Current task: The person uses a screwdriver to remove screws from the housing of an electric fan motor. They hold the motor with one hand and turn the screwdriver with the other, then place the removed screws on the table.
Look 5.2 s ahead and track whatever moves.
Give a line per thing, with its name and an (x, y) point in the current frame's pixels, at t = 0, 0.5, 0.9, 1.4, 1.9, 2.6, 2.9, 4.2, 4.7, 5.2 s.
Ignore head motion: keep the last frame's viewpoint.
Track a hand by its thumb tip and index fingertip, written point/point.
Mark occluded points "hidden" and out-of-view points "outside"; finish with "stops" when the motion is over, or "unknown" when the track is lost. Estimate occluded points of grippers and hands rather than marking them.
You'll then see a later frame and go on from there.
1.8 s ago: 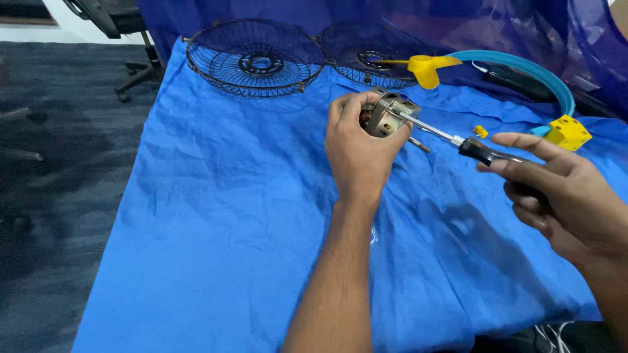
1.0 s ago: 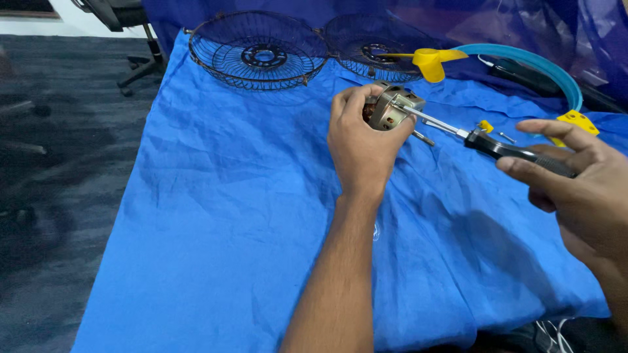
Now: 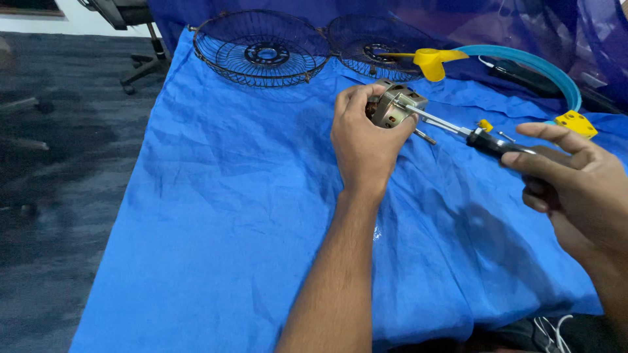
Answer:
large black-handled screwdriver: (482, 141) (481, 142) (477, 149) (482, 152) (486, 150) (489, 132) (484, 134) (477, 140) (477, 136) (468, 152)
right hand: (518, 159)/(518, 137) (518, 160)/(515, 141) (521, 155)/(497, 149) (527, 158)/(501, 154) (528, 151)/(501, 149) (529, 146)/(524, 130) (536, 129)/(498, 136) (518, 143)/(507, 156) (521, 139)/(508, 153) (496, 159)/(489, 171)

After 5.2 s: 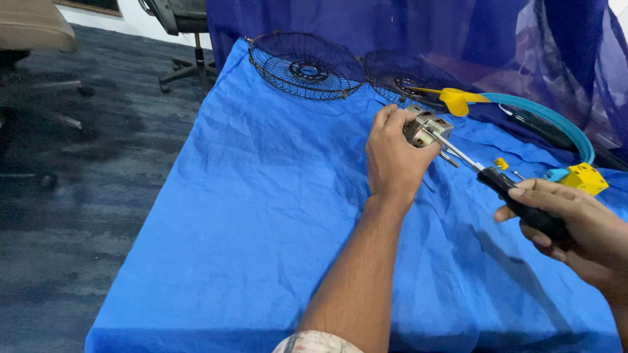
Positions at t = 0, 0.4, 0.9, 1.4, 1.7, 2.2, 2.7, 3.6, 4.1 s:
right hand: (520, 188)/(511, 200) (539, 183)/(516, 184) (533, 179)/(516, 187) (539, 180)/(515, 174) (535, 177)/(519, 168) (524, 190)/(520, 169) (539, 179)/(524, 166) (531, 182)/(519, 171) (547, 176)/(520, 182)

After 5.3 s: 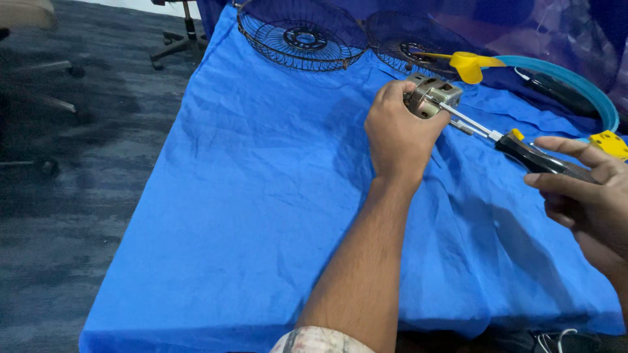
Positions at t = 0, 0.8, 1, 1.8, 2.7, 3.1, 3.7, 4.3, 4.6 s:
large black-handled screwdriver: (510, 147) (513, 145) (521, 138) (514, 146) (514, 148) (512, 150) (515, 148) (512, 150) (519, 143)
left hand: (446, 104)/(412, 85) (448, 100)/(412, 83) (453, 97)/(414, 82) (443, 105)/(409, 85) (445, 106)/(418, 89) (456, 98)/(412, 75) (448, 103)/(414, 86) (443, 105)/(421, 99) (442, 107)/(423, 104)
right hand: (539, 178)/(537, 151) (555, 151)/(534, 160) (552, 159)/(548, 136) (566, 156)/(550, 142) (567, 152)/(534, 151) (560, 148)/(531, 157) (562, 152)/(538, 146) (559, 145)/(521, 154) (543, 168)/(554, 136)

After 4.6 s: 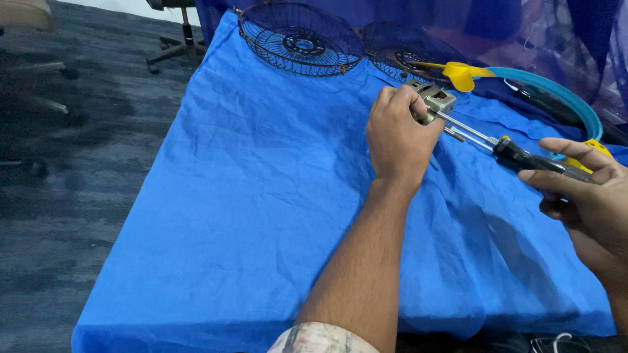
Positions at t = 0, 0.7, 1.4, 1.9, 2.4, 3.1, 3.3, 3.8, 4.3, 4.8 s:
right hand: (531, 177)/(541, 147) (529, 177)/(537, 149) (553, 159)/(518, 150) (546, 155)/(517, 159) (552, 146)/(514, 153) (543, 169)/(552, 144) (540, 165)/(531, 150) (541, 167)/(536, 152) (542, 164)/(543, 147) (538, 166)/(540, 146)

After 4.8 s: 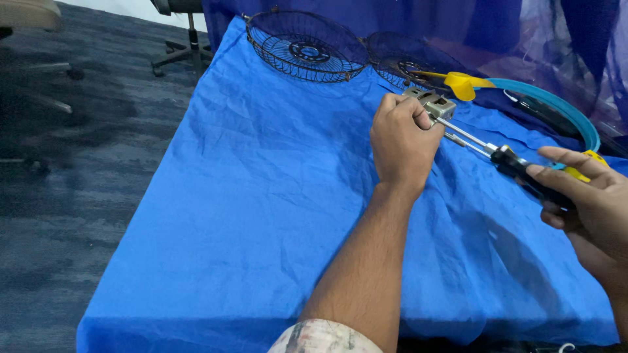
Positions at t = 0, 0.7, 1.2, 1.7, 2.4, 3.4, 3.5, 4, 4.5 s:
large black-handled screwdriver: (507, 158) (505, 159) (504, 161) (503, 163) (501, 169) (535, 160) (530, 165) (491, 183) (492, 186)
left hand: (437, 121)/(423, 126) (436, 123)/(422, 127) (436, 121)/(423, 126) (436, 123)/(424, 127) (435, 125)/(425, 126) (443, 121)/(424, 126) (441, 123)/(422, 123) (446, 131)/(423, 104) (435, 127)/(428, 104)
right hand: (537, 173)/(539, 154) (540, 171)/(526, 164) (528, 178)/(523, 159) (526, 177)/(526, 158) (525, 174)/(517, 164) (547, 176)/(551, 158) (544, 176)/(551, 162) (496, 181)/(507, 168) (441, 130)/(446, 115)

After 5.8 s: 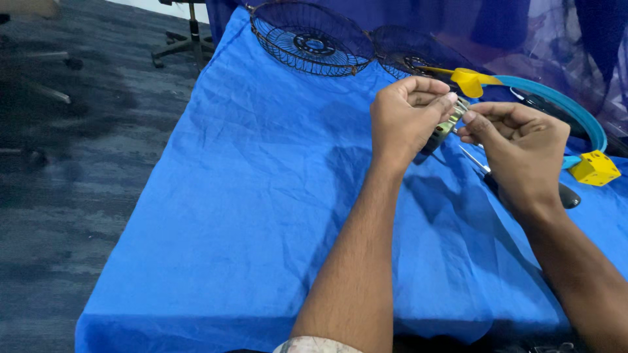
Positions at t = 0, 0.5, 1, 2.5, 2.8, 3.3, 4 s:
long silver screw: (463, 107) (465, 108) (475, 109) (486, 110) (486, 115) (477, 106) (483, 104)
left hand: (454, 94)/(447, 88) (457, 99)/(451, 89) (461, 107)/(456, 98) (474, 113)/(474, 98) (476, 114)/(476, 101) (468, 107)/(467, 95) (472, 105)/(468, 95)
right hand: (470, 113)/(468, 109) (471, 114)/(470, 108) (478, 115)/(484, 106) (517, 97)/(493, 114) (510, 93)/(487, 131) (489, 106)/(482, 112) (492, 103)/(483, 112)

